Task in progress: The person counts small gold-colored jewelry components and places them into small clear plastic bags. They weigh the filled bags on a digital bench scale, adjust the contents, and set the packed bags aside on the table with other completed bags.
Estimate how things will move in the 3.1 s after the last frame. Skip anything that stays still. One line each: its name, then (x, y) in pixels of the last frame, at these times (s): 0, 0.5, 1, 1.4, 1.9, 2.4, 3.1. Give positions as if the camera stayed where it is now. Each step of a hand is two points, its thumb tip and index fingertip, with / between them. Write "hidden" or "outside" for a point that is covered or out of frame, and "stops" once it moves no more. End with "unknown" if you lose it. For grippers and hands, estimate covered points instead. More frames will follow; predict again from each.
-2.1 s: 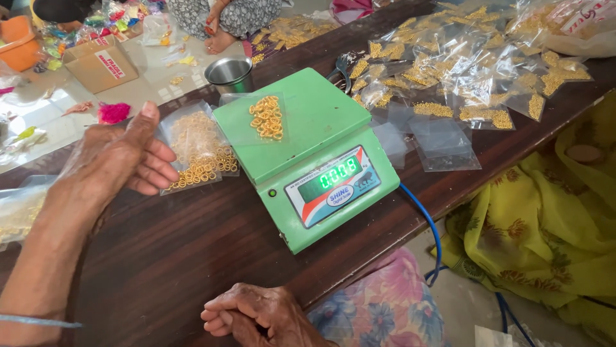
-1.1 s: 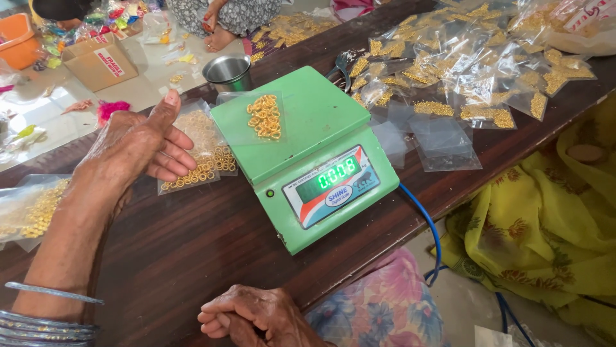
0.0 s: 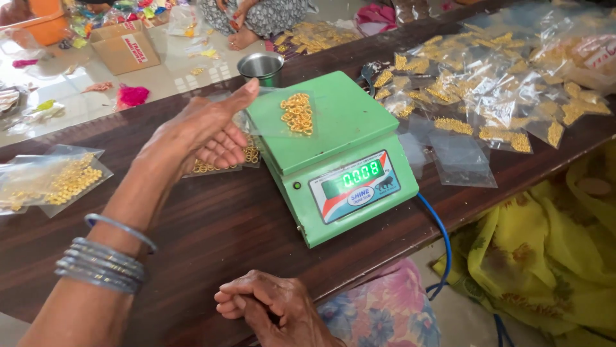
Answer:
clear plastic bag of gold rings: (286, 114) (281, 113) (181, 133) (199, 163) (220, 150) stops
left hand: (252, 86)/(237, 143) (259, 114)/(248, 127) (156, 102)/(150, 96) (183, 144)/(200, 139) (209, 138)/(218, 133) (174, 91)/(165, 97) outside
right hand: (238, 295)/(227, 294) (235, 293)/(224, 292) (233, 293)/(219, 290) (237, 287)/(221, 280) (239, 285)/(224, 279) (240, 287)/(227, 283) outside

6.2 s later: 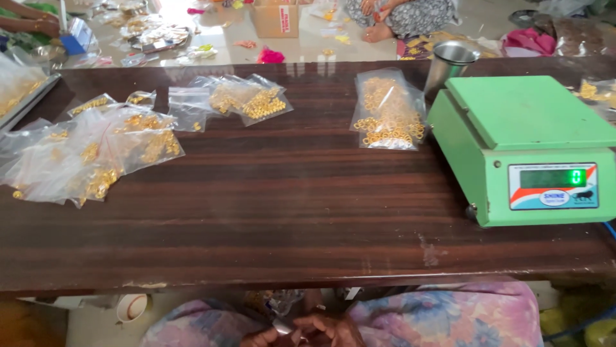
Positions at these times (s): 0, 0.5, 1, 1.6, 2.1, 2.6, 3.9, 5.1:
small clear plastic bag: hidden (293, 327) (300, 325) (292, 333) outside hidden hidden (274, 300)

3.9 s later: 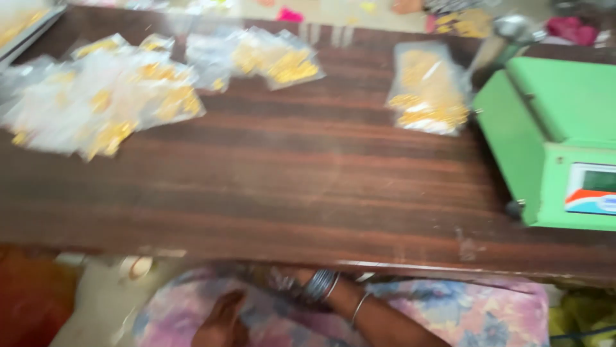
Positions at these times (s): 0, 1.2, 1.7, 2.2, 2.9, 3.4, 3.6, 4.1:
small clear plastic bag: hidden (277, 274) (283, 276) (278, 286) (253, 289) (258, 296) (262, 295) (266, 292)
pinch of small gold rings: hidden (297, 253) (286, 264) (278, 287) (251, 295) (259, 296) (264, 297) (267, 298)
left hand: (247, 326)/(248, 291) (269, 289)/(267, 276) (279, 288)/(276, 274) (276, 289)/(271, 274) (238, 300)/(239, 272) (261, 314)/(246, 277) (262, 311)/(248, 276) (260, 305)/(252, 274)
right hand: (275, 257)/(275, 251) (302, 247)/(302, 238) (285, 266)/(281, 259) (281, 272)/(276, 263) (305, 245)/(301, 235) (273, 255)/(266, 248) (275, 265)/(271, 263) (282, 250)/(279, 246)

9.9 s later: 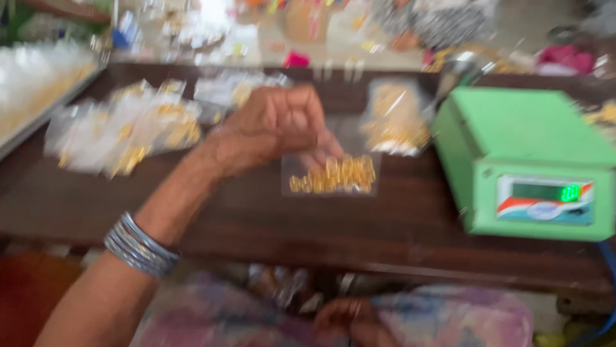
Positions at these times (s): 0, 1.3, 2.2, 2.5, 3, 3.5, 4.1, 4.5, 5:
small clear plastic bag: (332, 171) (249, 238) (328, 263) (345, 254) (348, 252) (352, 231) (354, 214) (348, 211) (345, 207)
left hand: (320, 137)/(314, 135) (231, 221)/(243, 217) (285, 257)/(315, 254) (297, 254)/(323, 254) (317, 268)/(332, 259) (325, 239)/(340, 238) (332, 206)/(337, 216) (337, 209)/(336, 210) (332, 203)/(331, 208)

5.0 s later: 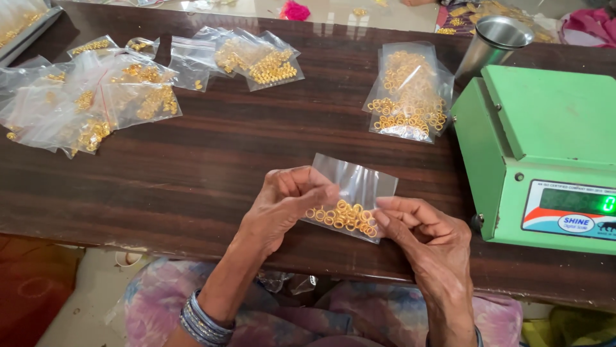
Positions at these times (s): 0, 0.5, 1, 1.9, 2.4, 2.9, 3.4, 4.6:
clear plastic bag of gold rings: (405, 109) (405, 109) (405, 109) (405, 109) (405, 109) (405, 109) (398, 114) (538, 117)
small clear plastic bag: (347, 198) (339, 208) (338, 213) (356, 201) (362, 196) (363, 190) (360, 197) (362, 204)
left hand: (334, 194)/(332, 198) (334, 197)/(334, 195) (331, 204)/(332, 200) (350, 122)/(342, 145) (402, 106)/(374, 103) (399, 112)/(376, 85) (372, 108)/(368, 104) (499, 105)/(478, 97)
right hand: (381, 216)/(382, 201) (385, 214)/(387, 200) (376, 225)/(380, 200) (386, 219)/(384, 212) (393, 221)/(393, 214) (392, 216)/(389, 209) (395, 215)/(392, 208) (381, 216)/(384, 212)

